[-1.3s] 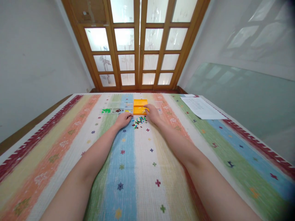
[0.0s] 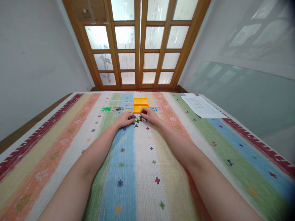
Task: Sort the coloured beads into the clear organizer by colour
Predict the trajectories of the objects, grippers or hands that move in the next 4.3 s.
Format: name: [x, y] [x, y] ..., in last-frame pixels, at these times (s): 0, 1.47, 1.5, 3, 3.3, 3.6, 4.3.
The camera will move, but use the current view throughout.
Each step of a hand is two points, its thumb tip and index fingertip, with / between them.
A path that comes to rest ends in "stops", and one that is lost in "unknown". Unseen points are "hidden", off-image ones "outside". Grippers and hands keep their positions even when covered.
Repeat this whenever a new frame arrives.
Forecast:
left hand: [134, 120]/[136, 119] [133, 118]/[135, 118] [133, 118]/[135, 118] [141, 123]/[142, 118] [137, 119]/[138, 117] [136, 118]/[137, 118] [130, 114]/[133, 114]
right hand: [142, 114]/[141, 115] [139, 117]/[137, 117] [139, 117]/[137, 117] [147, 109]/[145, 109] [147, 109]/[144, 108] [141, 114]/[139, 115] [138, 115]/[135, 117]

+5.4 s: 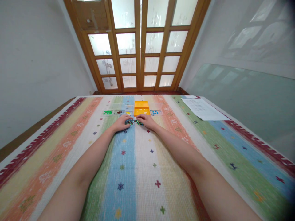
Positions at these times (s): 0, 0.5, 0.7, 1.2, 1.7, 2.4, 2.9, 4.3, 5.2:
pile of small coloured beads: [135, 122] [133, 122] [133, 123] [133, 123] [133, 123] [131, 122] stops
left hand: [129, 125]/[134, 120] [128, 123]/[133, 121] [129, 123]/[133, 121] [130, 123]/[132, 123] [131, 122]/[132, 121] [118, 112]/[119, 111] [108, 111]/[107, 109] [126, 118]/[128, 118] [126, 118]/[128, 119]
right hand: [138, 119]/[136, 119] [138, 122]/[133, 122] [137, 123]/[133, 123] [137, 123]/[133, 122] [137, 123]/[134, 123] [137, 123]/[134, 122] [137, 123]/[134, 123] [134, 126]/[131, 124] [135, 126]/[133, 126]

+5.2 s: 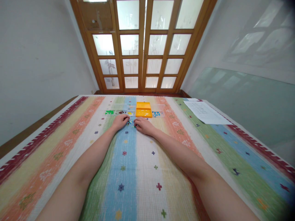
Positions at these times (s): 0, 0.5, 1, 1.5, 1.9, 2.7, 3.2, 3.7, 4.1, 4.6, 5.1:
right hand: [136, 127]/[134, 127] [143, 117]/[142, 117] [141, 120]/[139, 120] [137, 123]/[134, 123] [136, 124]/[133, 123] [158, 107]/[154, 109] [154, 108]/[151, 110] [132, 126]/[129, 123] stops

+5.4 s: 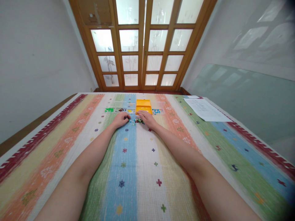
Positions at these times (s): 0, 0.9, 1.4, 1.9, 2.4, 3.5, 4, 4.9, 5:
left hand: [127, 120]/[131, 119] [129, 120]/[131, 120] [120, 110]/[121, 109] [110, 109]/[111, 107] [125, 116]/[126, 115] [120, 110]/[121, 109] [121, 111]/[121, 108] [127, 116]/[129, 117] [127, 116]/[129, 117]
right hand: [139, 114]/[135, 114] [150, 109]/[147, 108] [147, 110]/[145, 110] [144, 113]/[142, 112] [143, 113]/[141, 113] [135, 122]/[131, 121] [134, 125]/[129, 124] [143, 114]/[141, 112] [139, 118]/[136, 117]

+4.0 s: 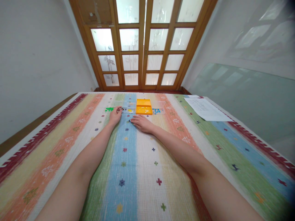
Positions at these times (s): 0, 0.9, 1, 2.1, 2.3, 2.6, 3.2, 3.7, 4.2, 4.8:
left hand: [121, 110]/[122, 107] [128, 116]/[130, 116] [128, 116]/[130, 116] [128, 116]/[130, 117] [128, 116]/[130, 116] [128, 116]/[130, 116] [132, 124]/[134, 124] [133, 122]/[134, 123] [133, 123]/[135, 124] [121, 110]/[121, 109]
right hand: [134, 125]/[129, 123] [144, 113]/[141, 112] [140, 117]/[136, 117] [134, 125]/[131, 124] [134, 122]/[131, 121] [142, 113]/[139, 111] [144, 112]/[142, 110] [144, 113]/[142, 111] stops

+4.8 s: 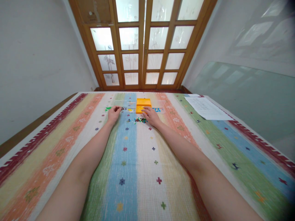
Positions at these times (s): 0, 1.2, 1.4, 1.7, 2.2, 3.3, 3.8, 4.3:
left hand: [121, 109]/[121, 109] [118, 110]/[121, 110] [120, 112]/[123, 111] [121, 112]/[124, 111] [122, 112]/[124, 112] stops
right hand: [143, 113]/[141, 112] [135, 124]/[133, 124] [134, 126]/[132, 125] [133, 126]/[132, 125] [135, 122]/[132, 122] [135, 124]/[134, 126] stops

